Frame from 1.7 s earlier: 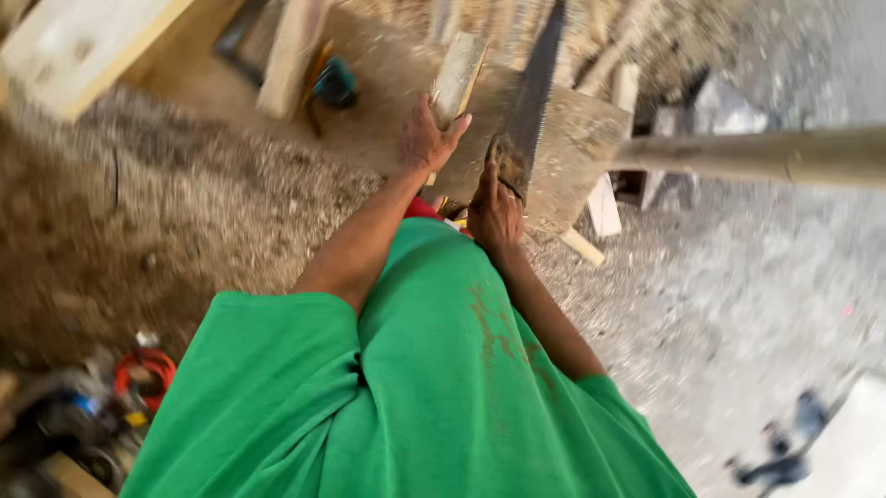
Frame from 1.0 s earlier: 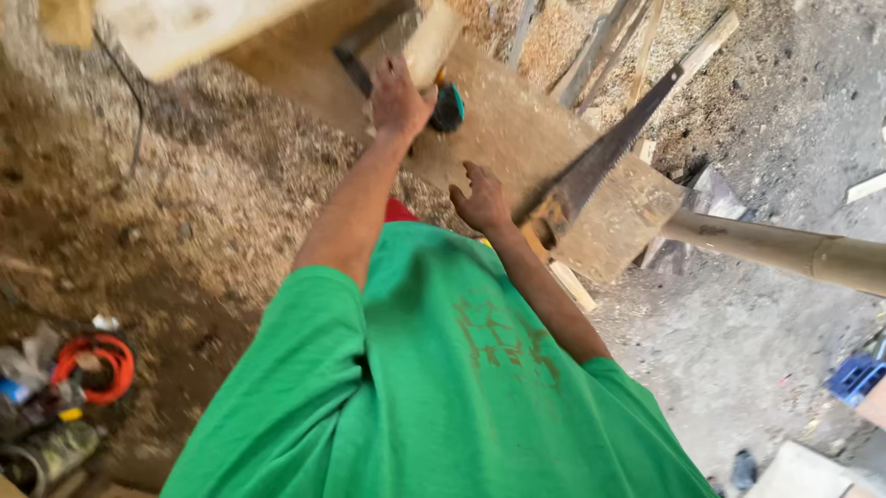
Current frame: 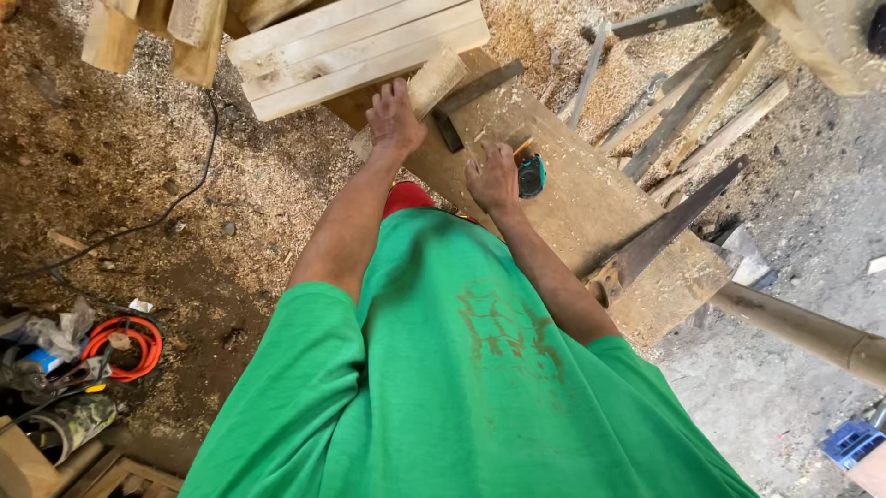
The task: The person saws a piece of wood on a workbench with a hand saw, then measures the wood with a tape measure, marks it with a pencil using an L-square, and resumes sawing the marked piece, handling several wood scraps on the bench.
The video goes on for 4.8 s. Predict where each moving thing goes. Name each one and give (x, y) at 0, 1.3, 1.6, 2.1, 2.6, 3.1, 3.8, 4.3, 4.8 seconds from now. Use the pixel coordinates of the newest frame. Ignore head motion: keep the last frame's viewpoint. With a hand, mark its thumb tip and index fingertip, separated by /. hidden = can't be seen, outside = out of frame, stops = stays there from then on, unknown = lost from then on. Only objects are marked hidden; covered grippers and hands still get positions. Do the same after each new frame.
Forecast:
orange pencil: (522, 147) (505, 155) stops
short wood block: (415, 100) (366, 59) stops
short brownish wood block: (270, 8) (270, 8) outside outside outside outside (411, 8) (408, 66) (377, 67)
left hand: (418, 123)/(400, 77) outside outside outside outside outside (427, 30)/(424, 22) (433, 80)/(429, 74) (370, 103)/(368, 131)
right hand: (470, 161)/(483, 139) (409, 107)/(428, 97) (405, 95)/(428, 80) (360, 44)/(359, 39) (417, 49)/(402, 46) (387, 83)/(391, 57) (446, 81)/(458, 79) (478, 120)/(482, 113) (436, 46)/(442, 26)

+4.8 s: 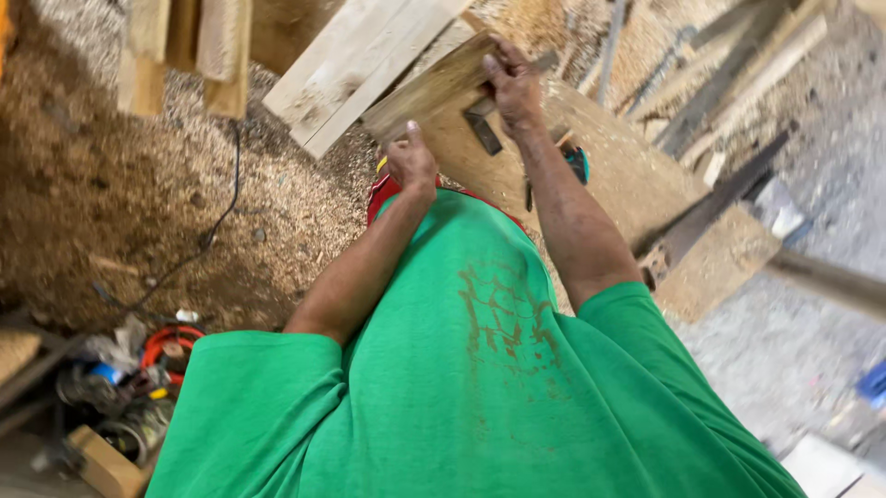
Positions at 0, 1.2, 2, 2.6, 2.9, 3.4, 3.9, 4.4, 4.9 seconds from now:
short brownish wood block: (433, 89) (417, 77) (408, 67) stops
long pale wood plank: (148, 25) (148, 25) (148, 25) (148, 25) (148, 25) (148, 25) outside outside outside
long pinkish-brown wood plank: (219, 37) (219, 37) (219, 37) (219, 37) (219, 37) (219, 37) (219, 37) (219, 37) (224, 7)
left hand: (413, 114)/(411, 140) (395, 118)/(379, 131) outside outside outside outside (207, 16)/outside (277, 14)/(250, 6) (222, 49)/(195, 15)
right hand: (482, 51)/(485, 27) (455, 35)/(462, 15) (356, 34)/(358, 20) (402, 12)/outside (430, 37)/(435, 31) (354, 24)/(359, 15) (288, 32)/(296, 23) outside/(311, 14) (274, 30)/(291, 30)

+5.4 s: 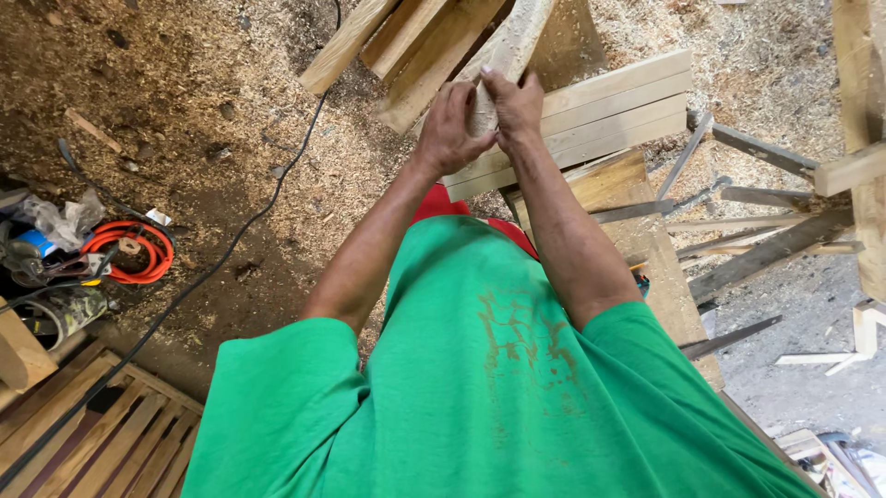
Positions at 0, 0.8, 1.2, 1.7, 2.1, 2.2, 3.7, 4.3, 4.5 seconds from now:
long yellowish wood plank: (440, 58) (450, 50) (496, 67) (584, 157) (623, 240) (628, 263) (630, 303) (624, 310) (624, 314)
long pale wood plank: (509, 102) (511, 152) stops
long pinkish-brown wood plank: (512, 48) (487, 155) stops
left hand: (494, 131)/(475, 90) (411, 78)/(401, 81) (463, 117)/(477, 141) (568, 98)/(576, 87) (625, 216)/(630, 183) (630, 244)/(632, 209) (624, 327)/(635, 302) (603, 330)/(625, 313) (603, 333)/(625, 318)
right hand: (491, 64)/(503, 60) (501, 53)/(496, 71) (475, 81)/(468, 83) (602, 204)/(556, 145) (700, 320)/(644, 267) (681, 344)/(651, 301) (602, 344)/(584, 338) (645, 366)/(630, 347) (644, 365)/(632, 347)

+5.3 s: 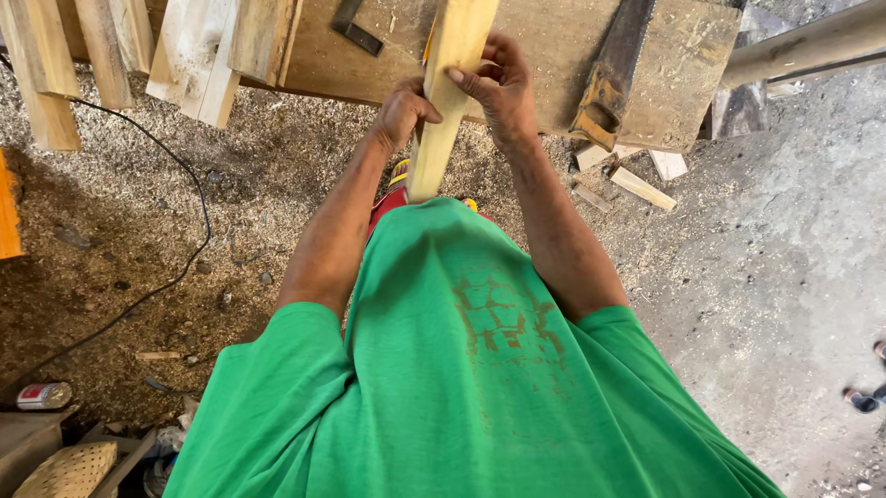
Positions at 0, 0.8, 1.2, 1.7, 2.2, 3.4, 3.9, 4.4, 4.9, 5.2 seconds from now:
teal and black tape measure: (465, 40) (465, 40) (465, 40) (458, 25) (454, 47) (558, 64) (525, 50) (538, 60) (461, 40) (463, 46)
orange pencil: (428, 44) (428, 44) (428, 44) (427, 52) outside (589, 52) (575, 20) (592, 50) (627, 37) (630, 44)
long yellowish wood plank: (451, 69) (444, 72) (379, 48) (315, 12) (329, 13) (482, 23) stops
left hand: (442, 113)/(459, 91) (429, 64)/(447, 26) (364, 24)/(384, 23) (326, 13)/(329, 16) (345, 10)/(333, 11) (579, 28)/(568, 33) (529, 4)/(551, 38) (563, 71)/(537, 56) (485, 45)/(454, 30) (480, 49)/(451, 30)
right hand: (456, 77)/(476, 42) (501, 96)/(496, 88) (483, 61)/(480, 59) (425, 32)/(416, 24) outside (551, 66)/(573, 58) (561, 35)/(561, 23) (570, 55)/(576, 62) (605, 36)/(608, 44) (611, 40)/(611, 52)

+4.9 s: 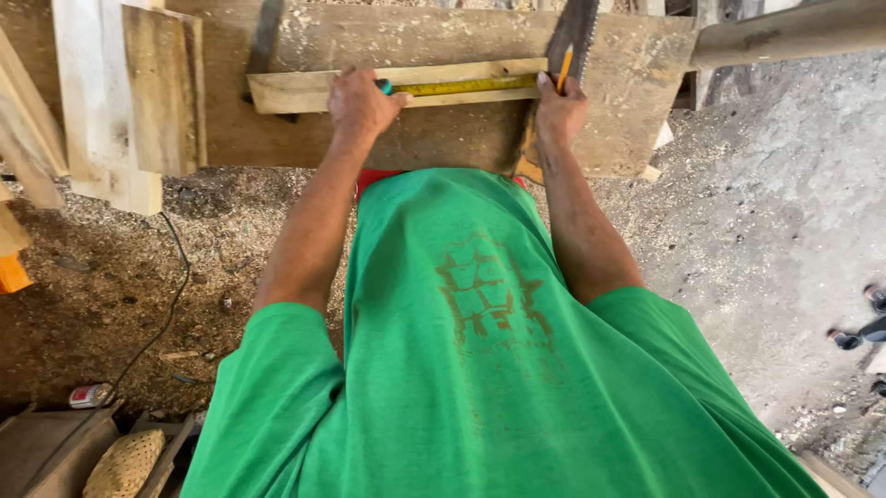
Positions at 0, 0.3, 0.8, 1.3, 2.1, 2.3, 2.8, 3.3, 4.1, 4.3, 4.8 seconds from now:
teal and black tape measure: (383, 89) (387, 89) (340, 91) (349, 100) (351, 99) (351, 98) (345, 95) (338, 93) (313, 128) (321, 90) (323, 76)
orange pencil: (565, 68) (561, 70) (433, 87) (435, 95) (431, 96) (429, 94) (442, 86) (437, 64) (360, 10) outside (499, 85)
long yellowish wood plank: (401, 83) (401, 83) (401, 83) (401, 83) (401, 83) (401, 83) (401, 83) (401, 83) (415, 72) (421, 54) (460, 91)
left hand: (408, 97)/(374, 80) (404, 99)/(372, 78) (363, 98)/(324, 79) (363, 100)/(324, 81) (362, 101)/(323, 84) (363, 101)/(322, 83) (363, 98)/(323, 75) (361, 85)/(332, 94) (297, 87)/(308, 101) (341, 80)/(316, 62) (281, 63)/(225, 60)
right hand: (540, 70)/(546, 75) (548, 71)/(551, 81) (429, 87)/(429, 89) (422, 99)/(432, 95) (418, 100)/(427, 96) (416, 98)/(424, 95) (425, 87)/(432, 89) (441, 77)/(443, 77) (375, 37)/outside outside (486, 58)/(485, 96)

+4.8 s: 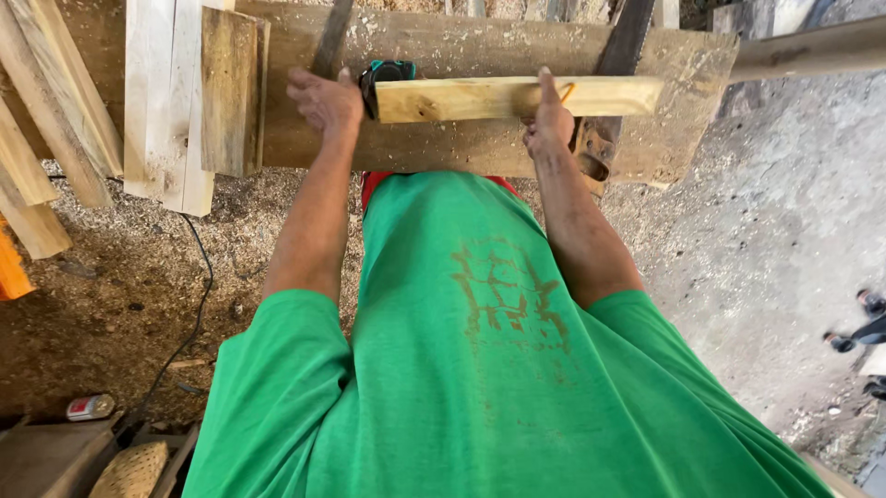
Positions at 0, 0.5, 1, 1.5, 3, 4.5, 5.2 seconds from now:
hand saw: (619, 62) (619, 62) (619, 62) (619, 62) (619, 62) (619, 62) (695, 130)
orange pencil: (566, 93) (552, 98) (593, 102) (566, 122) (536, 131) (351, 102) (351, 102)
dark metal L-square: (331, 41) (302, 56) (494, 107) (511, 128) (511, 132) (313, 74) (313, 74)
long yellowish wood plank: (515, 98) (510, 107) (522, 109) (523, 112) (523, 112) (518, 109) (578, 119)
left hand: (346, 69)/(292, 65) (329, 83)/(298, 108) (460, 94)/(459, 55) (487, 99)/(498, 65) (502, 104)/(493, 84) (478, 138)/(461, 83) (560, 148)/(548, 110)
right hand: (542, 68)/(536, 104) (528, 72)/(526, 108) (578, 94)/(559, 112) (549, 112)/(546, 120) (525, 126)/(522, 104) (511, 109)/(527, 115) (625, 185)/(635, 186)

